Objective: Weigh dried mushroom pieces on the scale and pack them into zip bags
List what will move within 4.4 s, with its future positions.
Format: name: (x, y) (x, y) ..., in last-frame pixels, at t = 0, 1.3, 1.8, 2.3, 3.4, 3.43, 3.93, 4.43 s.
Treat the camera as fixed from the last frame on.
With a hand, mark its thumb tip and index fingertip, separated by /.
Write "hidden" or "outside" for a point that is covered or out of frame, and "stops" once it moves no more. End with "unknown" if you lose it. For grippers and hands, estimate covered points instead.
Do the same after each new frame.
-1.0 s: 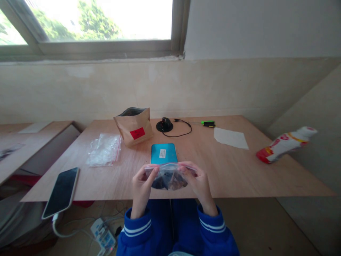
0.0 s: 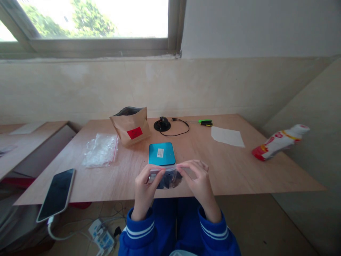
clear zip bag of dried mushrooms: (168, 177) (170, 179) (170, 178) (170, 178) (155, 172) (155, 173) (187, 152) (193, 151)
left hand: (162, 171)/(163, 171) (168, 171)/(170, 172) (169, 169)/(168, 171) (160, 168)/(166, 171) (131, 165)/(144, 169) (130, 165)/(143, 169) (134, 161)/(143, 161) (136, 131)/(133, 118)
right hand: (179, 167)/(178, 168) (175, 167)/(175, 171) (173, 168)/(172, 170) (174, 169)/(174, 171) (169, 173)/(166, 166) (168, 174)/(165, 167) (193, 154)/(194, 156) (206, 154)/(208, 153)

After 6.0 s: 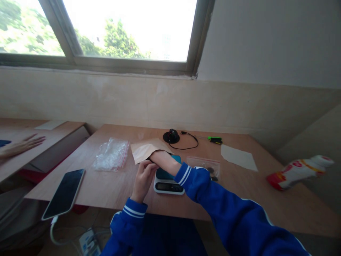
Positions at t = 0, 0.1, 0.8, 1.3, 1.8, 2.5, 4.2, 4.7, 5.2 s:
brown paper pouch with red label: (147, 151) (147, 152) (148, 148) (147, 147) (148, 147) (147, 147) (145, 150) (146, 149) (147, 135)
handful of dried mushroom pieces: hidden hidden (177, 150) (168, 164) (173, 165) stops
handful of dried mushroom pieces: hidden hidden hidden hidden hidden hidden hidden (159, 150) (165, 165)
left hand: (155, 168)/(158, 167) (155, 167)/(155, 166) (151, 156)/(147, 155) (150, 153)/(145, 151) (151, 154)/(146, 151) (151, 154)/(147, 153) (154, 162)/(151, 158) (151, 157)/(143, 150) (143, 131)/(142, 124)

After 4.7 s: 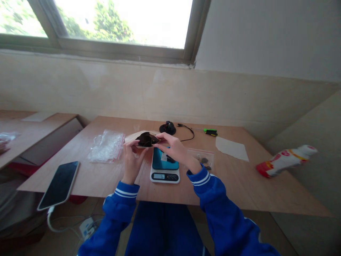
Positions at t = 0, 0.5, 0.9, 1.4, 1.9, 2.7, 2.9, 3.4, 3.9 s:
brown paper pouch with red label: (142, 140) (143, 126) (141, 126) (141, 126) (141, 126) (145, 130) (145, 135) (142, 143) (142, 143)
handful of dried mushroom pieces: (155, 140) (161, 156) stops
left hand: (146, 148)/(138, 141) (138, 122)/(138, 115) (136, 132)/(131, 117) (143, 154)/(141, 150) (141, 173)/(142, 171) (142, 130)/(143, 127) (146, 141)/(148, 140) (148, 155)/(152, 154) (149, 157)/(150, 152)
right hand: (156, 145)/(154, 139) (161, 159)/(160, 155) (158, 159)/(158, 157) (168, 152)/(164, 153) (194, 170)/(189, 167) (195, 169)/(187, 168) (178, 149)/(167, 148) (147, 147)/(145, 147) (147, 148)/(145, 151)

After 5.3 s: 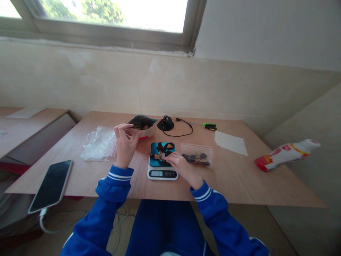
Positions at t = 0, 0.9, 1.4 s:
right hand: (166, 161)/(161, 160) (172, 159)/(170, 159) (176, 161)/(173, 163)

